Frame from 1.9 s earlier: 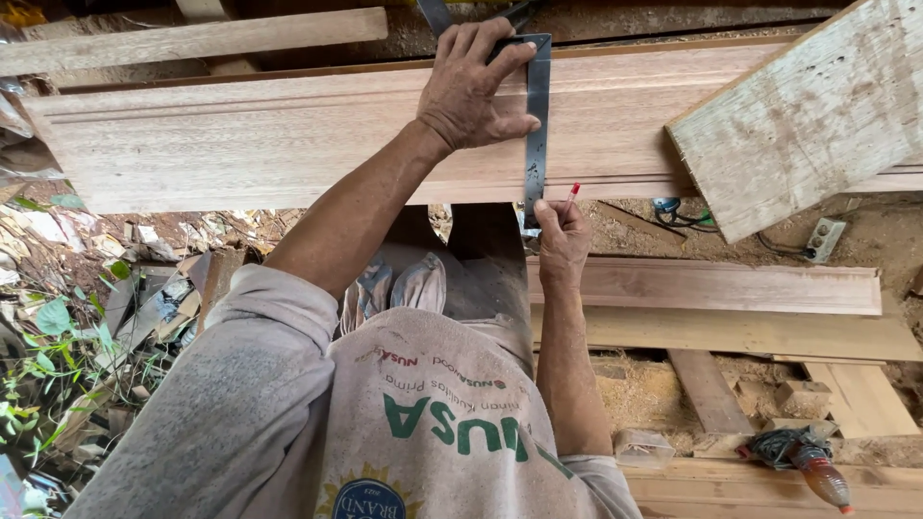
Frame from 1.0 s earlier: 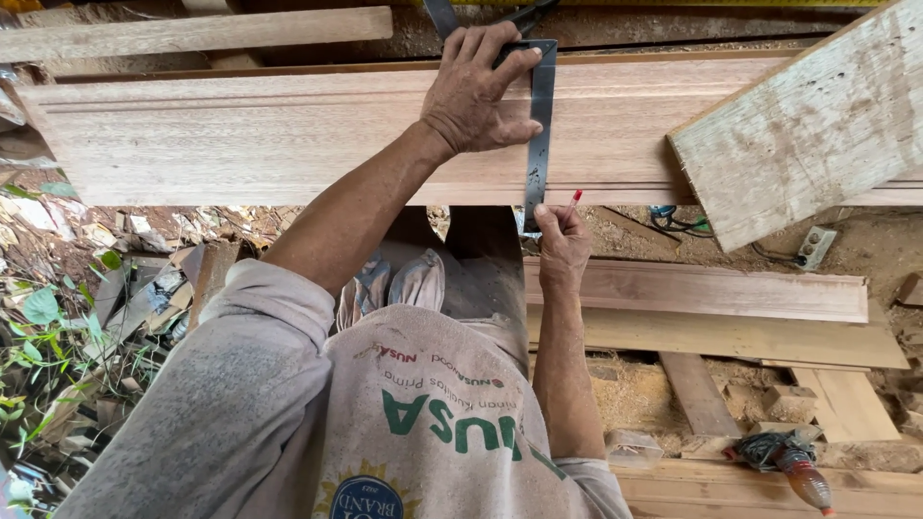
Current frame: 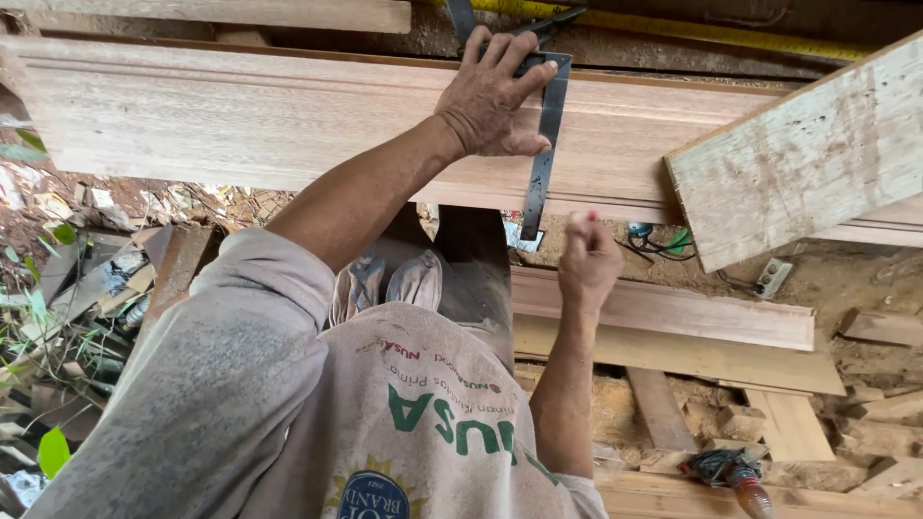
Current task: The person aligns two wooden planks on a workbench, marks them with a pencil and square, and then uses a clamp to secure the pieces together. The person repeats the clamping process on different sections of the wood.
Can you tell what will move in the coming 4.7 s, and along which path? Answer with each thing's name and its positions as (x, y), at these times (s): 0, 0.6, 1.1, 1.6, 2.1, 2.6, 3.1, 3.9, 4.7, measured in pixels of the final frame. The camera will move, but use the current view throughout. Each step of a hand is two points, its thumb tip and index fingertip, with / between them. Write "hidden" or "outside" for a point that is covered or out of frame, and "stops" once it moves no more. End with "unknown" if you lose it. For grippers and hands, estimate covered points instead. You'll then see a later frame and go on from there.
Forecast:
metal try square: (549, 127) (545, 124) (547, 122) (545, 118) (551, 115) (558, 122) (555, 131) (555, 136) (534, 138)
red pencil: (591, 219) (589, 183) (577, 175) (573, 173) (574, 174) (584, 210) (573, 229) (573, 230) (595, 247)
left hand: (548, 149)/(550, 70) (545, 149)/(549, 70) (550, 147)/(549, 68) (555, 150)/(548, 67) (547, 145)/(551, 67) (552, 150)/(550, 67) (550, 150)/(551, 69) (541, 147)/(550, 71) (481, 55)/(498, 30)
right hand: (576, 221)/(568, 238) (579, 164)/(584, 152) (569, 154)/(574, 143) (568, 153)/(574, 140) (567, 153)/(570, 141) (574, 186)/(577, 179) (563, 208)/(565, 197) (564, 207)/(562, 198) (579, 280)/(586, 266)

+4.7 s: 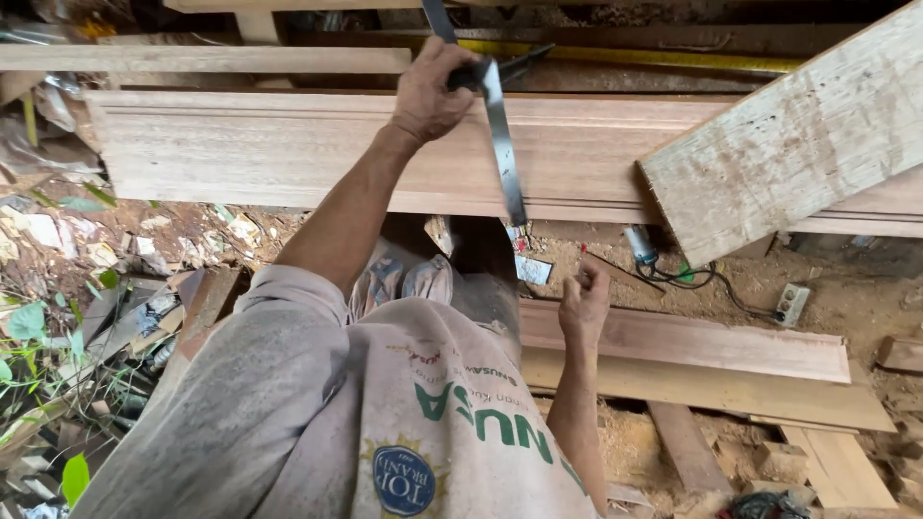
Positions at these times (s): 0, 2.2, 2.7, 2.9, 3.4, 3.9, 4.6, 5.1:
metal try square: (499, 127) outside stops
short wide plywood board: (793, 144) (793, 144) (774, 138) (755, 154) (478, 152) (449, 142) (463, 148) (462, 146)
left hand: (465, 85)/(477, 64) (358, 108)/(349, 80) (435, 122)/(433, 102) (436, 119)/(435, 100) (403, 90)/(402, 72) (411, 98)/(379, 91) (426, 106)/(400, 93) (427, 105)/(400, 92)
right hand: (571, 283)/(578, 270) (791, 269)/(807, 275) (739, 218)/(754, 229) (720, 237)/(732, 237) (522, 225)/(533, 212) (503, 221)/(519, 208) (520, 227)/(523, 209) (520, 226)/(524, 209)

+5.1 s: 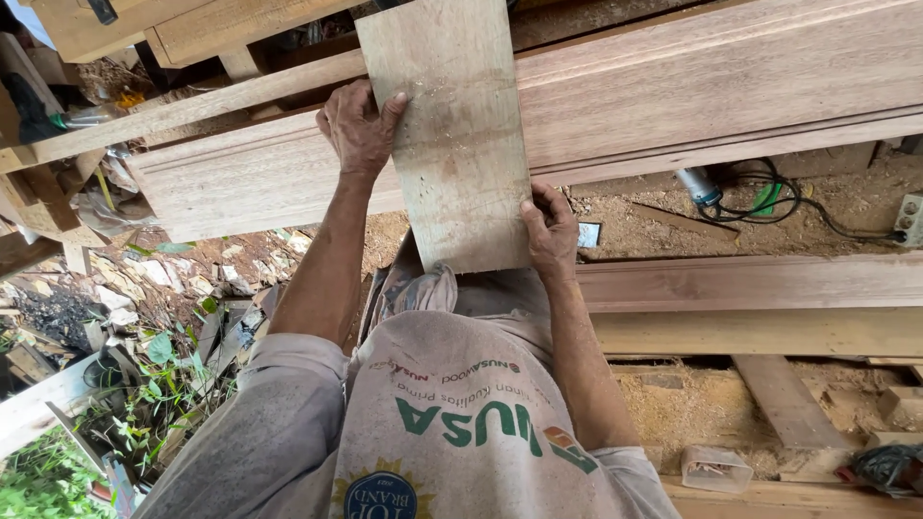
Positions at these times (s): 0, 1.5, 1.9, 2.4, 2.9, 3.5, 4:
left hand: (406, 98)/(382, 90) (406, 98)/(381, 89) (406, 96)/(381, 91) (405, 97)/(383, 89) (397, 81)/(376, 76) outside outside
right hand: (526, 204)/(530, 185) (526, 205)/(531, 187) (528, 204)/(531, 185) (527, 203)/(532, 184) (529, 180)/(541, 161) (476, 144)/(485, 128) (472, 143)/(479, 128)

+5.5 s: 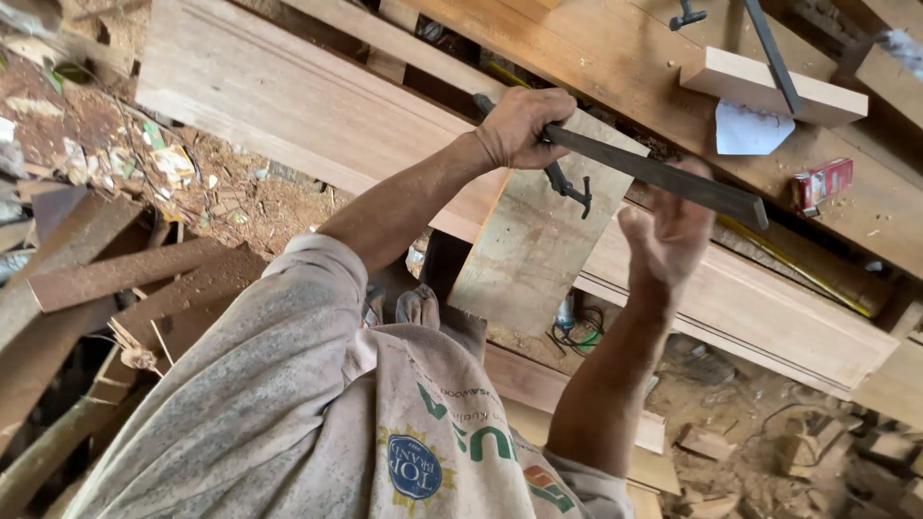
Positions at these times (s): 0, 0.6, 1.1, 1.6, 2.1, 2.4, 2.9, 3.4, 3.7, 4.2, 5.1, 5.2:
long black bar clamp: (620, 159) (597, 160) (584, 154) (548, 98) (554, 95) (570, 111) (567, 118) (566, 97) (554, 123) (587, 98) (610, 105) (612, 104)
left hand: (575, 134)/(550, 135) (561, 132)/(546, 99) (547, 138)/(537, 116) (524, 100)/(519, 82) (545, 106)/(532, 93) (545, 122)/(544, 104) (532, 128)/(527, 106) (536, 123)/(525, 108) (531, 134)/(521, 118) (554, 135)/(532, 109) (502, 123)/(497, 114) (490, 112)/(493, 112)
right hand: (627, 207)/(671, 165) (672, 185)/(618, 221) (648, 189)/(610, 215) (597, 74)/(579, 131) (589, 39)/(576, 109) (618, 62)/(598, 129) (603, 76)/(585, 139) (612, 30)/(591, 96) (580, 97)/(569, 138) (657, 29)/(634, 93) (700, 58)/(658, 106) (694, 58)/(660, 108)

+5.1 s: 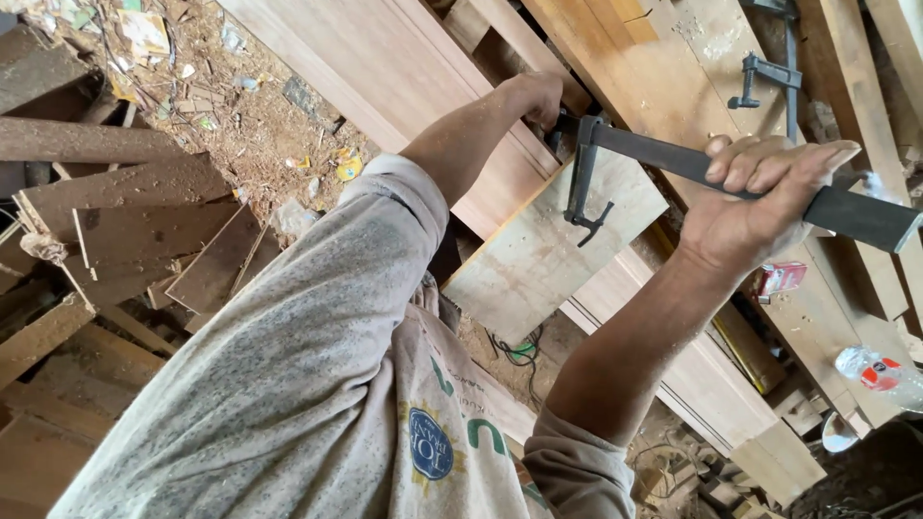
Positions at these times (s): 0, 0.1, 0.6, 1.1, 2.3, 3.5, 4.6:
long black bar clamp: (675, 159) (677, 159) (673, 154) (682, 159) (616, 152) (501, 244) (576, 280)
left hand: (547, 131)/(544, 120) (538, 116)/(540, 117) (568, 99)/(568, 74) (568, 112)/(568, 115) (571, 143)/(593, 132) (563, 166)/(529, 133) (327, 128)/(318, 115)
right hand: (834, 166)/(761, 188) (827, 163)/(760, 190) (831, 156)/(760, 183) (844, 162)/(779, 192) (694, 149)/(665, 193) (547, 332)/(581, 301) (551, 289)/(542, 296)

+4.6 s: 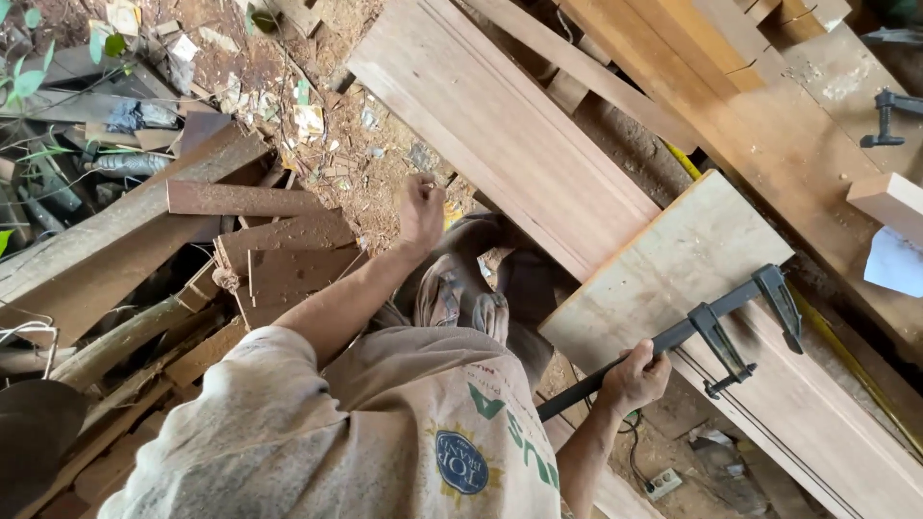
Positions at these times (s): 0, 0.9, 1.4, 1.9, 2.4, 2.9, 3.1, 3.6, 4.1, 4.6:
long black bar clamp: (678, 334) (651, 314) (631, 317) (632, 308) stops
sawdust-covered brown plank: hidden (475, 173) (475, 173) hidden hidden hidden (491, 22) (478, 4) outside outside
left hand: (440, 190)/(434, 179) (451, 156)/(458, 164) (345, 80)/(352, 81) (433, 52)/(448, 57) (449, 72)/(458, 71) (431, 22)/(428, 23) outside/(415, 4) outside outside outside
right hand: (650, 341)/(640, 348) (621, 329)/(641, 338) (570, 303)/(603, 308) (443, 227)/(450, 238) (435, 211)/(442, 221) (442, 210)/(445, 225) (418, 206)/(426, 212) (429, 225)/(451, 225) (436, 209)/(456, 218) (424, 209)/(441, 225)

